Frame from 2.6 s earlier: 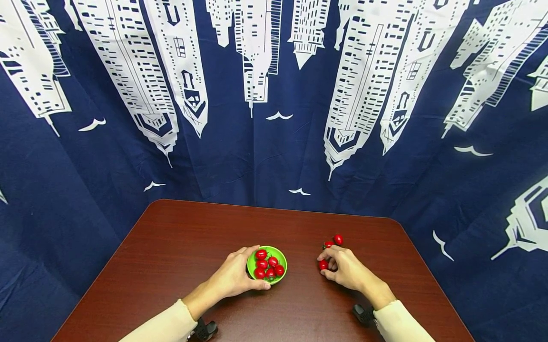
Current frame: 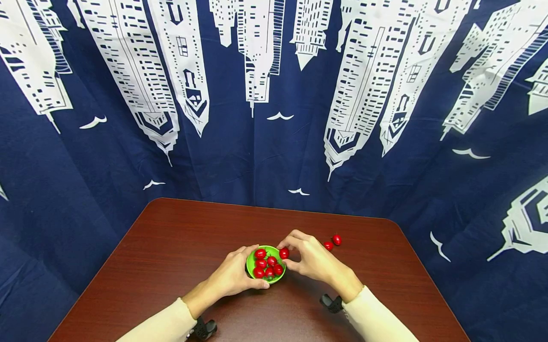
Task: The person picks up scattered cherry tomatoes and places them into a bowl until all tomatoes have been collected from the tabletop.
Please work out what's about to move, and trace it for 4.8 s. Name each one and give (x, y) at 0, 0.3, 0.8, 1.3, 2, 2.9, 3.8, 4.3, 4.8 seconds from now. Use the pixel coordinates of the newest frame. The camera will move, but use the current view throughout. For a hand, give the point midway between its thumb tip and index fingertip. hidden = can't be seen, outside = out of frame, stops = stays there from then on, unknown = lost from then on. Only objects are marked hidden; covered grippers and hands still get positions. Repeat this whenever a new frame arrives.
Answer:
red cherry tomato: (284, 254) (278, 255) (268, 255) (260, 257) (254, 263) stops
right hand: (287, 256) (281, 257) (271, 258) (263, 258) (267, 257) (281, 253) (302, 246) (314, 246) (323, 246)

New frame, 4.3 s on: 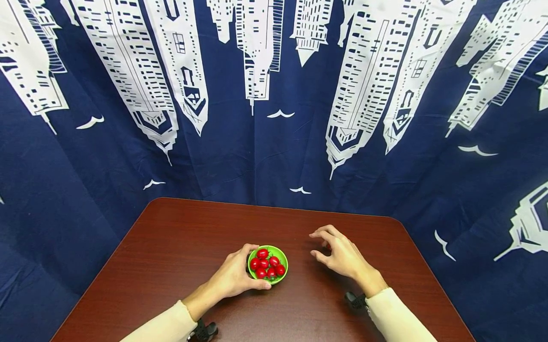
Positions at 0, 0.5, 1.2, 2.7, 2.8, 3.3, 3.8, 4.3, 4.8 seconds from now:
red cherry tomato: (330, 246) (330, 246) (330, 246) (328, 251) (328, 250) (325, 250) (322, 249) (318, 250) (315, 251)
right hand: (316, 246) (325, 245) (329, 249) (330, 252) (330, 252) (327, 251) (325, 251) (320, 251) (317, 251)

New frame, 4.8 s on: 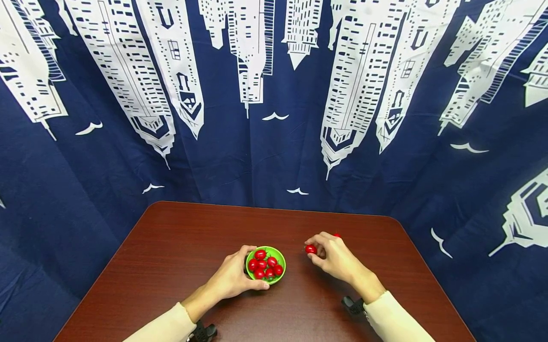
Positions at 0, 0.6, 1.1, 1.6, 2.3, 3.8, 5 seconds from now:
red cherry tomato: (311, 250) (305, 249) (296, 250) (286, 251) (274, 254) (265, 267) (265, 267)
right hand: (313, 250) (307, 250) (298, 251) (288, 251) (277, 255) (278, 253) (301, 245)

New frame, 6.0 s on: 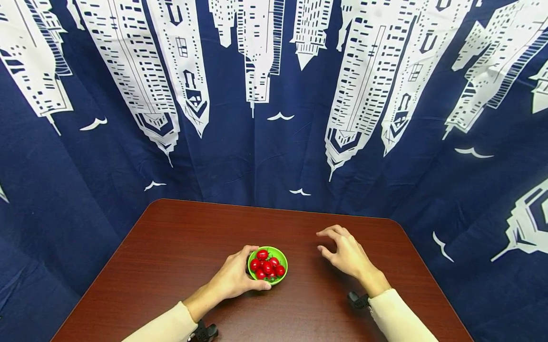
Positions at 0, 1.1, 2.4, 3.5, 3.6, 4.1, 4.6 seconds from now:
red cherry tomato: (339, 241) (339, 241) (338, 242) (335, 243) (334, 243) (332, 243) (327, 242)
right hand: (324, 241) (337, 240) (338, 243) (337, 244) (336, 243) (334, 242) (330, 243)

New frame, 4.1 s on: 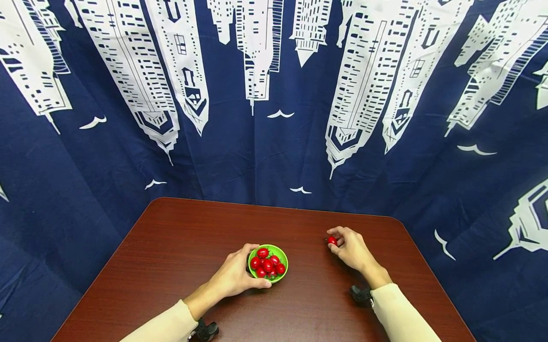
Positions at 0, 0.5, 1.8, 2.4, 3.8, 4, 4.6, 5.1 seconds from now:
red cherry tomato: (332, 241) (328, 241) (317, 239) (311, 241) (291, 247) (287, 247) (280, 247) (277, 247)
right hand: (335, 240) (331, 241) (320, 240) (313, 241) (293, 247) (290, 248) (282, 248) (279, 249)

